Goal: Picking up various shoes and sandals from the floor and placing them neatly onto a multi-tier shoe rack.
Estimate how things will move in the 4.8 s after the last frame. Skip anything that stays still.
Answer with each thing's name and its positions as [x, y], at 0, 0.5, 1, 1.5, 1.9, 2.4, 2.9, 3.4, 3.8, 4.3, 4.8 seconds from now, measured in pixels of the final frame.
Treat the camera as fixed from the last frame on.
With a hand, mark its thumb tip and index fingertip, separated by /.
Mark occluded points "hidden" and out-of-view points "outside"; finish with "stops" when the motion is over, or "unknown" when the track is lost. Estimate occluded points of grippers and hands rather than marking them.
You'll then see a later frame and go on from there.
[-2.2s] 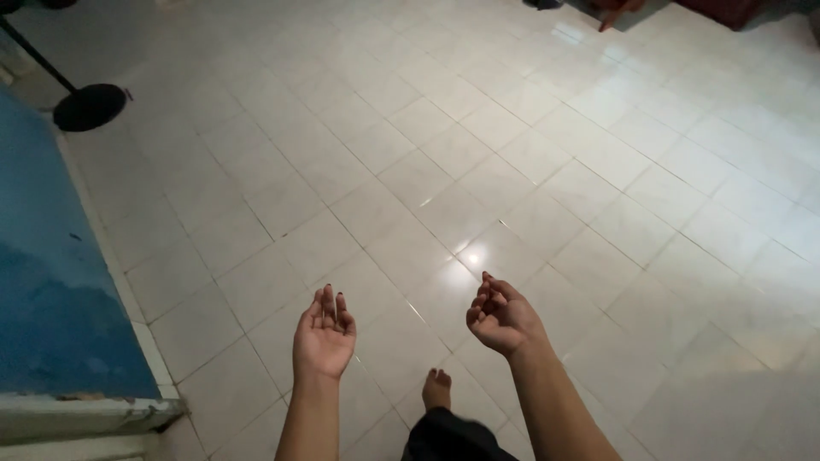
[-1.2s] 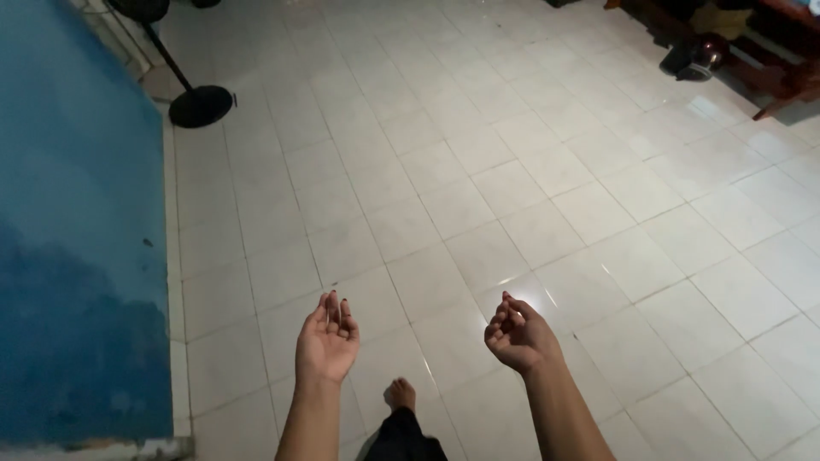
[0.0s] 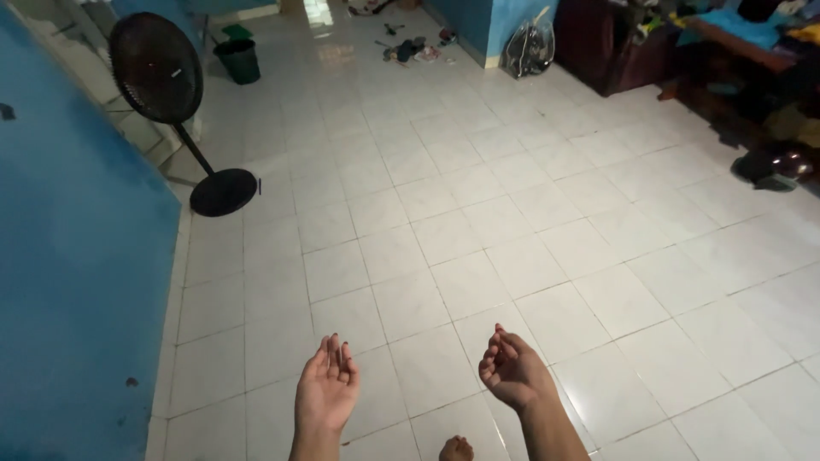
left hand: [322, 352]/[329, 339] [350, 268]/[352, 262] [329, 190]/[333, 189] [307, 145]/[310, 144] [300, 123]/[304, 123] [316, 74]/[318, 74] [309, 61]/[312, 61] [294, 29]/[296, 28] [302, 23]/[305, 22] outside outside
right hand: [501, 333]/[498, 328] [505, 238]/[500, 234] [460, 171]/[456, 170] [430, 136]/[426, 133] [410, 99]/[407, 95] [413, 57]/[410, 54] [396, 42]/[393, 40] [378, 22]/[375, 19] [388, 24]/[385, 21] outside outside

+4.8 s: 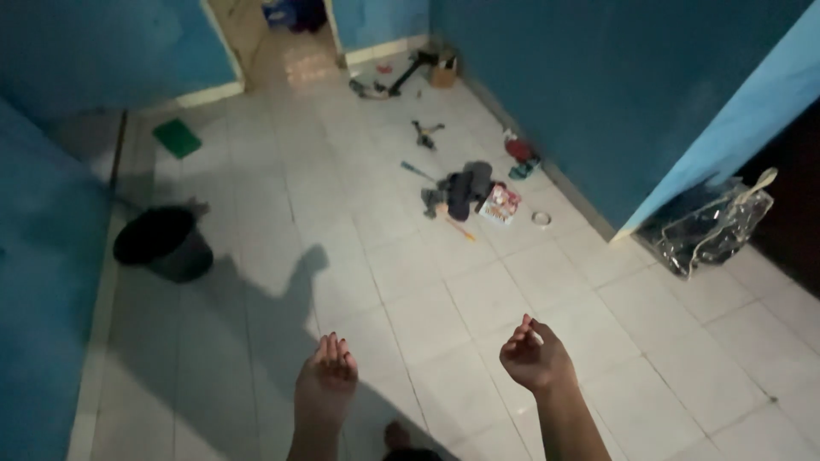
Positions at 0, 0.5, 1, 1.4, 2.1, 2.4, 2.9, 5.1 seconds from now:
left hand: [319, 343]/[327, 339] [314, 229]/[318, 224] [339, 162]/[345, 160] [361, 115]/[368, 114] [381, 49]/[387, 47] [392, 46]/[396, 45] [427, 34]/[433, 36] unknown
right hand: [532, 322]/[528, 319] [480, 237]/[476, 235] [493, 164]/[490, 158] [511, 121]/[508, 115] [507, 80]/[505, 73] [508, 94]/[506, 88] [529, 78]/[528, 73] [517, 178]/[520, 179]

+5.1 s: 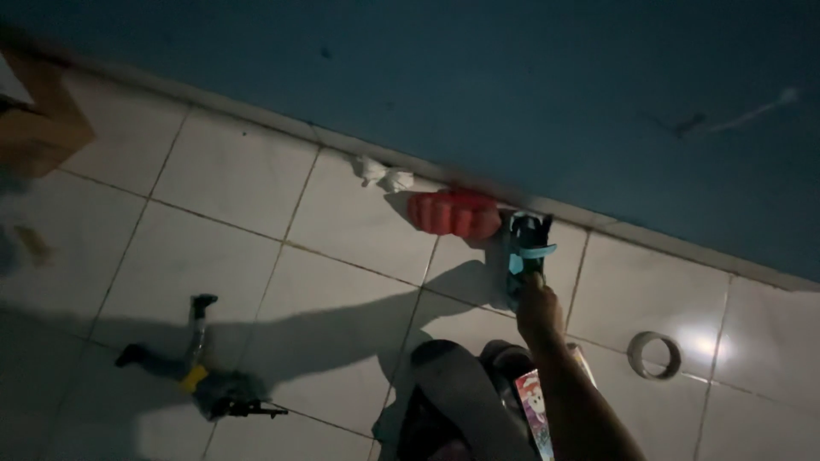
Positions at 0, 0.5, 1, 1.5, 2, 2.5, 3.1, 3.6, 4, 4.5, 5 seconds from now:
teal strap sandal: [527, 256] [684, 356] outside hidden hidden hidden hidden hidden hidden hidden hidden
right hand: [524, 293]/[526, 283] [647, 420]/[685, 386] outside unknown

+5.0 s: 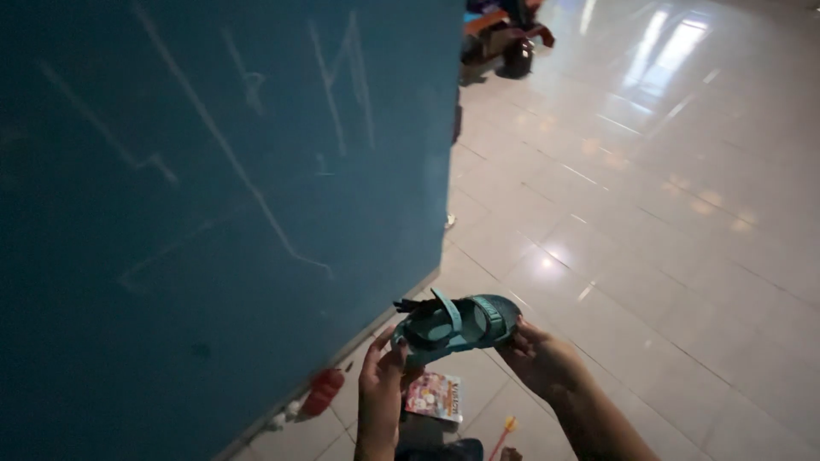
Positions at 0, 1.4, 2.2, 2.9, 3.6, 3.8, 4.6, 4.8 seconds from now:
teal strap sandal: [456, 325] outside outside outside outside outside outside outside
left hand: [399, 343]/[394, 330] outside outside outside outside outside outside outside
right hand: [522, 318]/[516, 320] outside outside outside outside outside outside outside

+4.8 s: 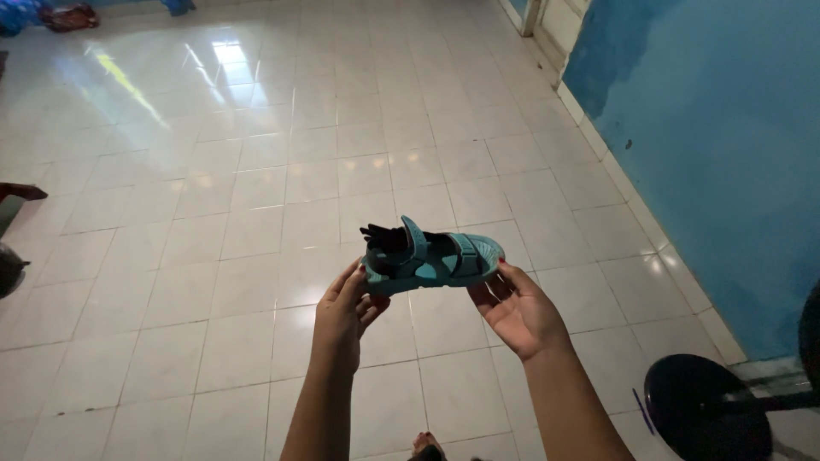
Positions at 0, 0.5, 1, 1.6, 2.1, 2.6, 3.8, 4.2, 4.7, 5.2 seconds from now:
teal strap sandal: [430, 261] [435, 198] [454, 101] [446, 55] [419, 20] outside outside outside outside outside
left hand: [357, 271]/[366, 259] [370, 203]/[378, 203] [402, 104]/[406, 109] [402, 57]/[404, 63] [380, 20]/[383, 26] outside outside outside outside outside
right hand: [503, 264]/[489, 258] [496, 199]/[483, 198] [509, 98]/[497, 103] [489, 52]/[479, 59] [457, 19]/[449, 25] outside outside outside outside outside

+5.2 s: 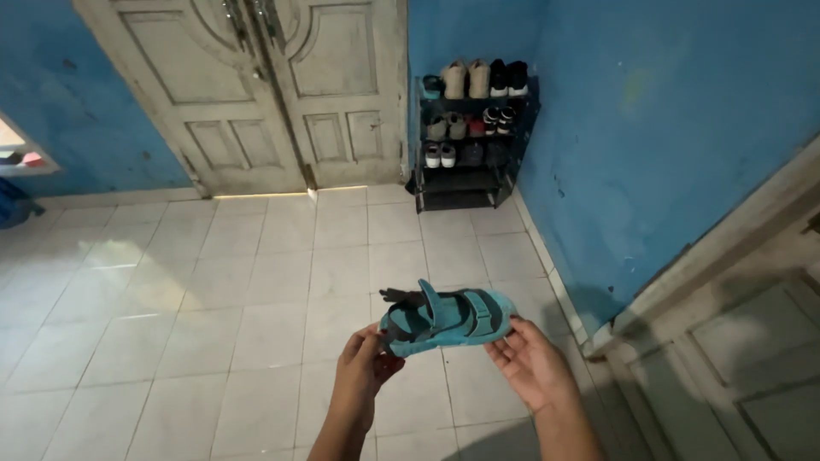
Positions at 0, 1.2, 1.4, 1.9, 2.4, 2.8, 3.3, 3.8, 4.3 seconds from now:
teal strap sandal: [446, 321] [497, 157] [489, 143] [471, 97] [450, 88] [449, 81] [449, 65] [433, 68] [430, 56]
left hand: [373, 331]/[383, 326] [472, 160]/[470, 167] [467, 150]/[464, 156] [459, 101]/[459, 105] [444, 99]/[439, 99] [448, 94]/[443, 95] [454, 75]/[447, 78] [439, 76]/[432, 81] [436, 65]/[430, 70]
right hand: [517, 320]/[504, 319] [531, 137]/[520, 142] [519, 121]/[507, 127] [495, 79]/[483, 86] [476, 86]/[466, 90] [472, 96]/[465, 103] [476, 73]/[469, 79] [460, 71]/[458, 64] [454, 81]/[456, 78]

